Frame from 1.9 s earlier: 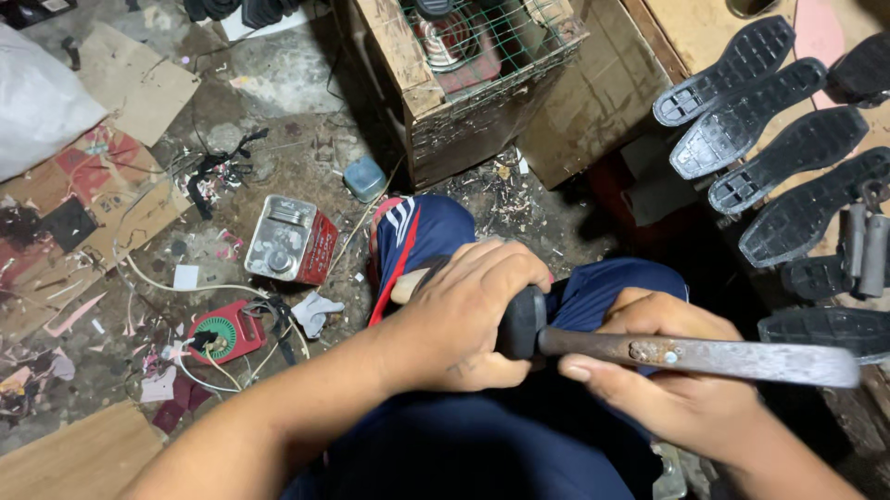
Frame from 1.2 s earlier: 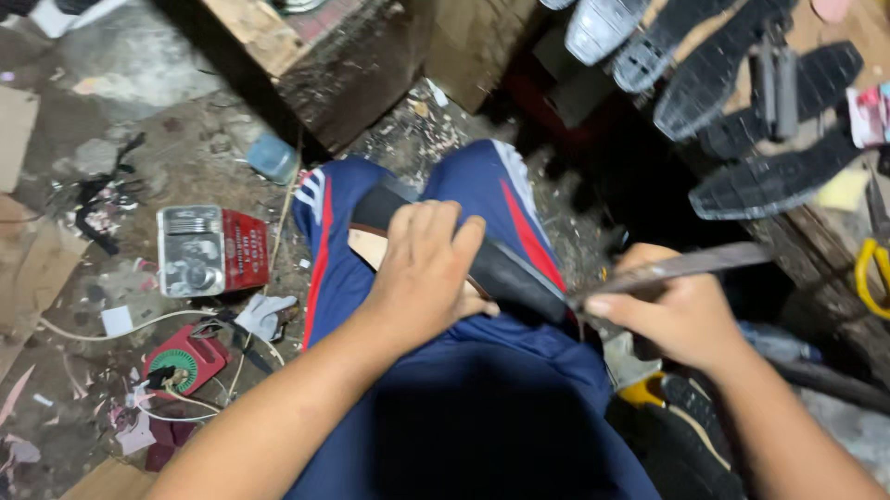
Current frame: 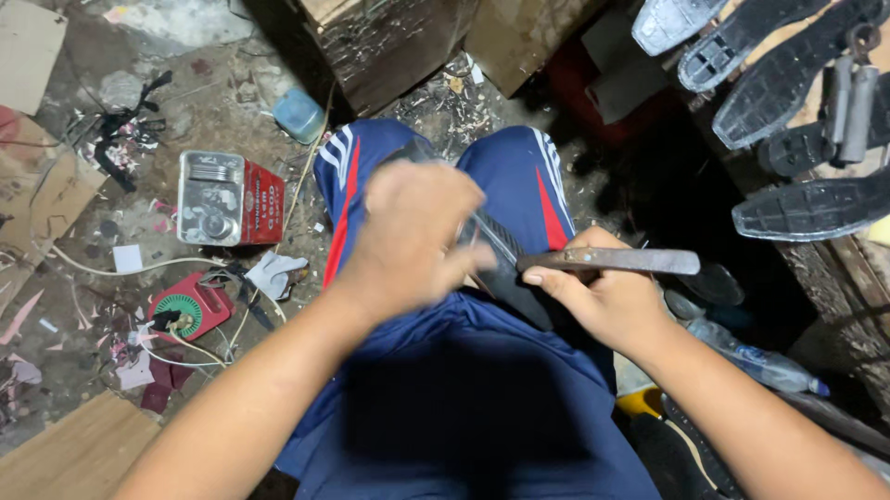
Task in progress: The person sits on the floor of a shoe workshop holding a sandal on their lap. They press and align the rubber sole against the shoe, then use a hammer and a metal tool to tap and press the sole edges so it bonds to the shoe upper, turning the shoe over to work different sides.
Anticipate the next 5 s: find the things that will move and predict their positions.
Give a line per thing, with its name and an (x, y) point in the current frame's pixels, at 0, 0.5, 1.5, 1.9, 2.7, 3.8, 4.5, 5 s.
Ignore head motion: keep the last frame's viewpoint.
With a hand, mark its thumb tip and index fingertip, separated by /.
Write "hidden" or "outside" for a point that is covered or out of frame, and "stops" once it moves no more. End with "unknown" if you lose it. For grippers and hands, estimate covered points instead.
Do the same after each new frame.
black shoe with brown strap on a wooden last: (477, 239) (457, 233) (474, 254) (463, 241) (379, 237) (382, 225) (378, 229) (362, 248)
metal cobbler's hammer with wooden handle: (604, 260) (573, 208) (576, 212) (555, 194) (505, 238) (521, 148) (500, 138) (600, 240)
left hand: (488, 266)/(472, 200) (428, 156)/(404, 130) (456, 172)/(430, 161) (447, 158)/(426, 150) (385, 143)/(378, 129) (389, 90)/(388, 131) (380, 105)/(400, 117) (404, 292)/(383, 172)
right hand: (535, 281)/(557, 276) (510, 246)/(532, 236) (522, 260)/(549, 245) (495, 233)/(527, 218) (450, 252)/(478, 241) (433, 179)/(473, 178) (433, 162)/(464, 161) (495, 254)/(531, 246)

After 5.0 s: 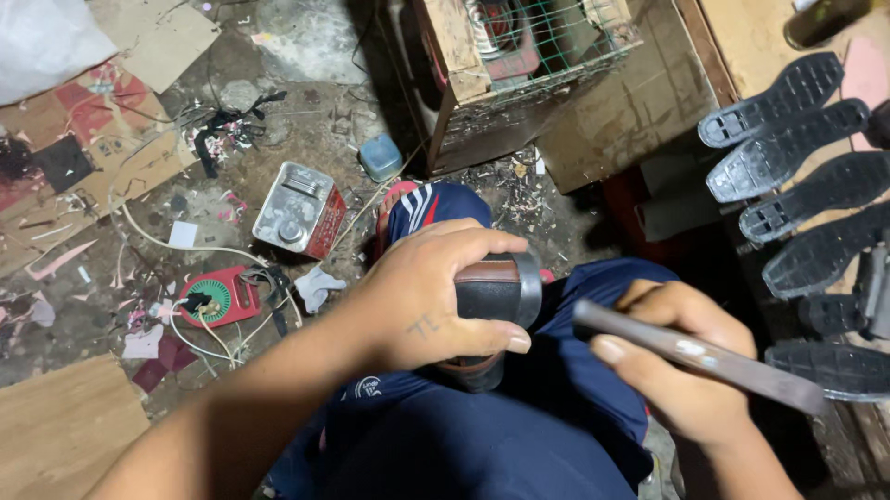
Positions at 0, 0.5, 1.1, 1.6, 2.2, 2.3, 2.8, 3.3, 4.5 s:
black shoe with brown strap on a wooden last: (491, 303) (535, 357) (596, 388) (593, 390) (516, 313) (509, 310) (505, 292) (512, 306) (530, 309)
metal cobbler's hammer with wooden handle: (693, 354) (708, 409) (734, 495) (722, 480) (604, 370) (593, 373) (567, 344) (585, 299) (616, 283)
left hand: (521, 350)/(523, 249) (550, 409)/(561, 314) (601, 423)/(613, 342) (597, 408)/(608, 335) (520, 265)/(536, 262) (501, 242)/(522, 275) (522, 238)/(519, 254) (515, 231)/(509, 261) (509, 236)/(519, 255)
right hand: (593, 340)/(627, 341) (608, 387)/(651, 391) (637, 437)/(682, 426) (617, 428)/(674, 426) (555, 342)/(586, 345) (543, 344)/(575, 346) (520, 318)/(545, 301) (518, 282)/(556, 277) (554, 291)/(580, 272)

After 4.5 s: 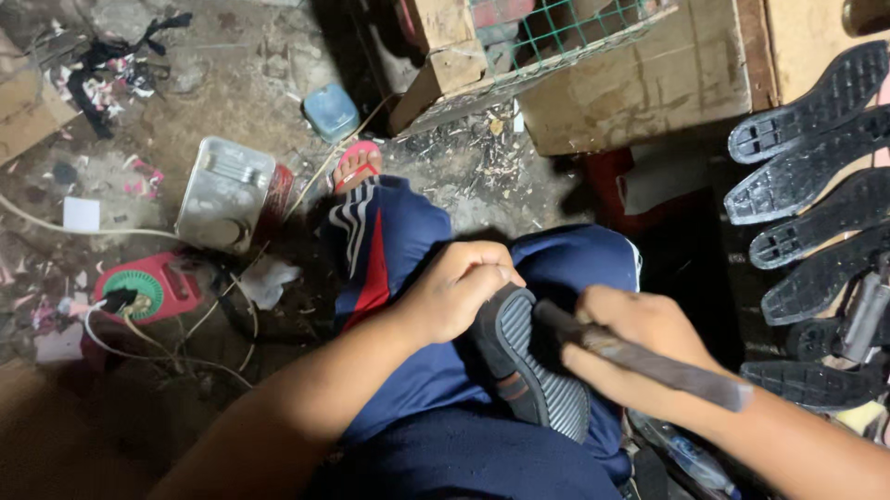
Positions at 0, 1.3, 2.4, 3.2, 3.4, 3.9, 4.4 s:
black shoe with brown strap on a wooden last: (528, 364) (511, 497) (580, 467) (542, 440) (537, 443) (543, 484) (540, 495)
metal cobbler's hammer with wooden handle: (633, 357) (679, 385) outside outside outside outside outside
left hand: (504, 273)/(513, 291) outside/(538, 442) outside/(636, 421) (553, 468)/(588, 401) (546, 461)/(582, 395) outside/(602, 449) outside/(600, 460)
right hand: (560, 356)/(591, 336) (653, 434)/(671, 387) outside/(682, 473) outside/(617, 468) outside/(601, 463) outside/(640, 499) outside/(594, 482)

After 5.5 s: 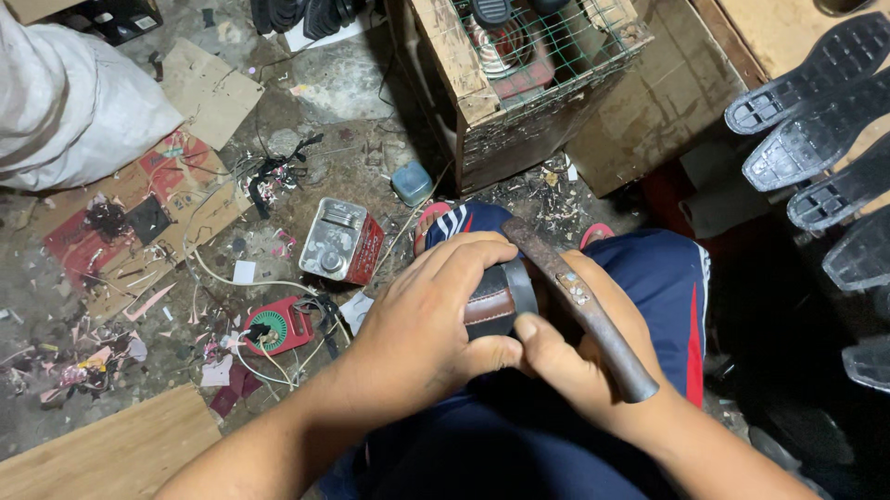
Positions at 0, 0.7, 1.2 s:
black shoe with brown strap on a wooden last: (495, 300) (488, 323) (543, 301)
metal cobbler's hammer with wooden handle: (578, 303) (609, 345) (677, 453)
left hand: (526, 358)/(507, 249) (393, 267)/(410, 243) (519, 297)/(552, 291)
right hand: (526, 331)/(525, 275) (551, 379)/(552, 325) (627, 436)/(642, 419)

